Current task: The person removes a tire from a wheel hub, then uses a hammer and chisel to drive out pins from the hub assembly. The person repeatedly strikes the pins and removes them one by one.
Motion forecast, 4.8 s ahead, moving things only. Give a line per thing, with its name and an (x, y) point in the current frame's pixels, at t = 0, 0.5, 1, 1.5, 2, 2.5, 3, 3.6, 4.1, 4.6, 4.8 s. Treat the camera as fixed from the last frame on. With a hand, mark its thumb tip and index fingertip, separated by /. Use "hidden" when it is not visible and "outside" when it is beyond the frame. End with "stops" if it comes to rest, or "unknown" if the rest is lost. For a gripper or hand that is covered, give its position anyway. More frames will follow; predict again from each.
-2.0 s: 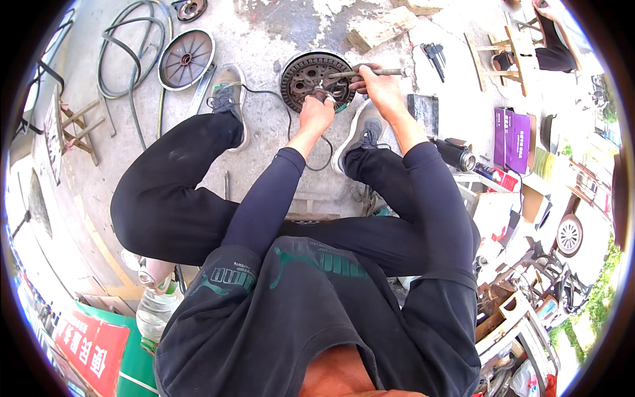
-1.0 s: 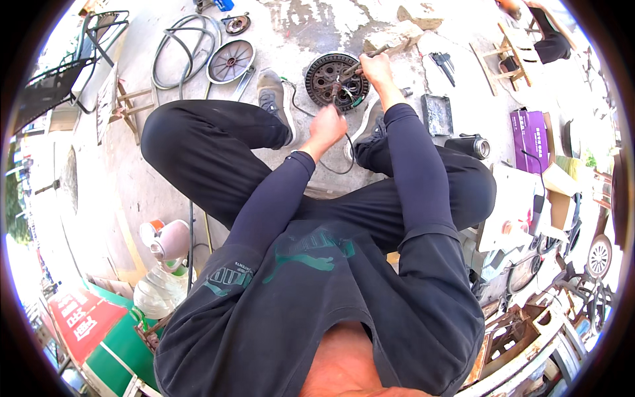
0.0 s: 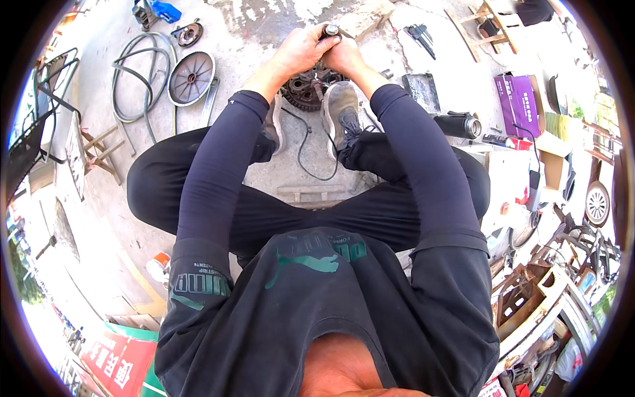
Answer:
long steel chisel: (325, 46) (316, 47) (338, 68) (354, 72) (346, 69) (344, 66) (338, 69) (342, 69) stops
ball-peen hammer with wooden handle: (385, 76) (385, 76) (385, 76) (387, 77) (383, 68) (366, 34) (366, 26) (352, 44) (377, 44) (398, 53) (359, 42)
left hand: (338, 40)/(334, 35) (323, 46)/(315, 42) (342, 76)/(348, 67) (362, 84)/(367, 69) (355, 77)/(356, 64) (358, 70)/(356, 59) (353, 70)/(351, 58) (358, 71)/(353, 60) stops
right hand: (319, 46)/(320, 41) (360, 59)/(366, 48) (382, 126)/(394, 118) (391, 120)/(403, 113) (394, 114)/(403, 118) (407, 88)/(405, 95) (411, 97)/(410, 109) (409, 95)/(409, 108) (430, 97)/(421, 105) (434, 105)/(425, 107) (419, 96)/(413, 107)

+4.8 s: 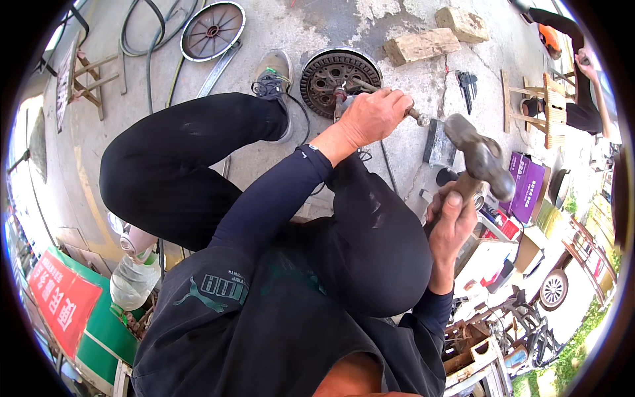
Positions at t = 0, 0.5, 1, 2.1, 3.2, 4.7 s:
long steel chisel: (387, 99) (382, 97) (382, 100) (415, 116) (393, 104) (410, 137)
ball-peen hammer with wooden handle: (469, 182) (470, 183) (481, 182) (479, 150) (463, 157) (455, 132)
left hand: (402, 112)/(404, 101) (398, 112)/(397, 106) (401, 111)/(404, 101) (426, 107)/(425, 101) (414, 106)/(415, 99) (419, 104)/(392, 86)
right hand: (458, 193)/(443, 190) (458, 190)/(445, 189) (474, 199)/(455, 191) (480, 161)/(461, 163) (459, 171)/(444, 178) (443, 131)/(444, 138)

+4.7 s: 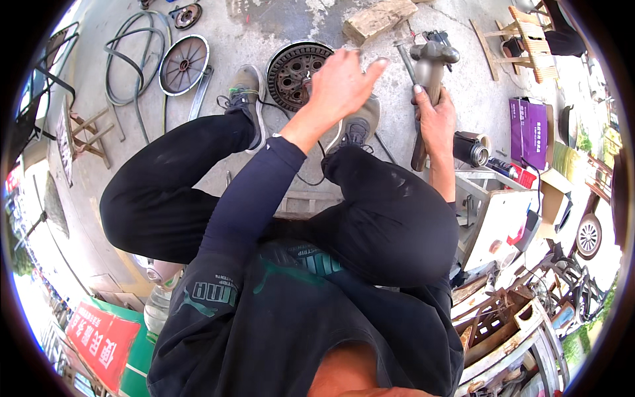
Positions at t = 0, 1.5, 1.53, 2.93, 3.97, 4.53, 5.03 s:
round motor stator with axle and cable: (302, 77) (222, 127) (222, 129) (261, 143) (269, 127) (280, 56) (259, 35)
ball-peen hammer with wooden handle: (429, 87) (389, 124) stops
left hand: (379, 70)/(352, 63) (223, 163)/(225, 153) (223, 167)/(226, 154) (260, 170)/(262, 154) (266, 154)/(270, 141) (287, 82)/(278, 94) (275, 33)/(277, 35)
right hand: (416, 90)/(422, 97) (358, 93)/(373, 82) (347, 89)/(360, 77) (390, 82)/(383, 80) (295, 83)/(328, 104) (334, 81)/(325, 80) (371, 84)/(361, 73)

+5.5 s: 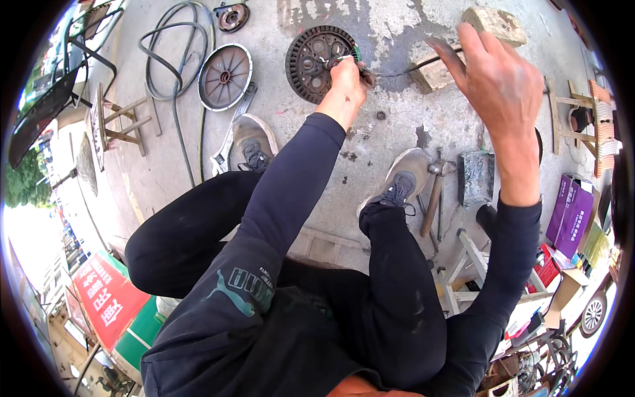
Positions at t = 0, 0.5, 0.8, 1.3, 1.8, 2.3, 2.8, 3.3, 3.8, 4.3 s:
round motor stator with axle and cable: (322, 65) (324, 56) (321, 48) (334, 88) (357, 126) (353, 122) (330, 113) (363, 118) (355, 107) (368, 105)
left hand: (348, 58)/(355, 59) (263, 63)/(264, 55) (314, 66)/(323, 53) (340, 101)/(338, 84) (362, 140)/(361, 124) (355, 134)/(355, 119) (333, 128)/(331, 112) (367, 129)/(364, 138) (361, 118)/(362, 124) (370, 123)/(377, 134)
right hand: (453, 46)/(464, 30) outside (411, 23)/(420, 4) (389, 49)/(396, 26) (398, 67)/(394, 71) (396, 72)/(394, 76) (374, 55)/(372, 56) (397, 30)/(392, 37) (382, 60)/(375, 71) (411, 64)/(400, 70)

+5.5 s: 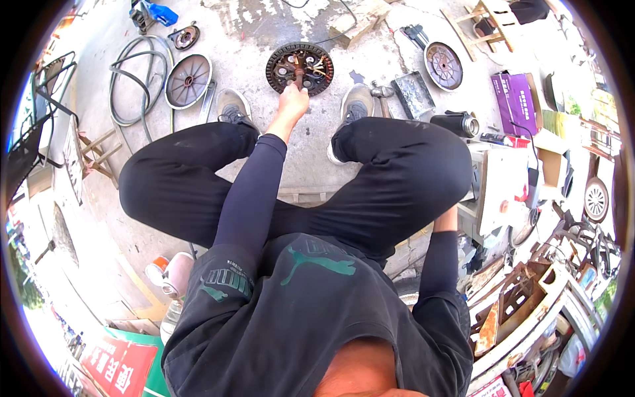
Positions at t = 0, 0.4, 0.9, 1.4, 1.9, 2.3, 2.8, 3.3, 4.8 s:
long steel chisel: (387, 105) (387, 105) (387, 105) (403, 118) (384, 101) (401, 120) (313, 69) (214, 35) (212, 55)
left hand: (305, 89)/(299, 79) (306, 90)/(297, 83) (305, 90)/(299, 87) (293, 95)/(287, 91) (244, 65)/(279, 64) (281, 19)/(288, 30) outside outside/(237, 11) (238, 39)/(222, 60)
right hand: (432, 159)/(435, 145) (427, 201)/(422, 198) (437, 191)/(435, 183) (395, 159)/(399, 158) (393, 138)/(399, 137) (414, 160)/(418, 167) outside (385, 126)/(395, 123) (300, 91)/(300, 102)

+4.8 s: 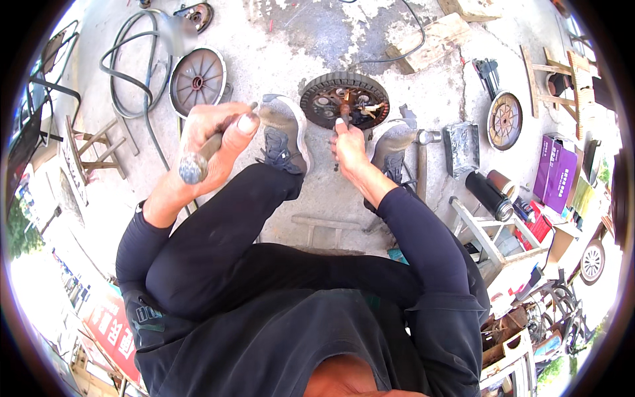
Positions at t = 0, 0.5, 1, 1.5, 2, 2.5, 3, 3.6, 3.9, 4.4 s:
long steel chisel: (216, 142) (222, 136) (214, 127) (226, 129) (231, 130) (270, 139) (400, 205) (445, 152) (439, 150) (424, 125)
left hand: (257, 117)/(234, 137) (238, 132)/(223, 157) (227, 120)/(209, 148) (238, 134)/(219, 156) (247, 137)/(227, 160) (300, 175)/(270, 173) (381, 245)/(369, 221) (426, 198)/(422, 179) (446, 172)/(430, 161) (448, 124)/(429, 126)
right hand: (337, 120)/(334, 133) (335, 135)/(332, 147) (330, 138)/(327, 151) (328, 140)/(329, 152) (331, 137)/(330, 149) (332, 135)/(332, 147) (408, 143)/(402, 140) (436, 181)/(434, 178) (435, 181)/(434, 178) (417, 172)/(429, 168)

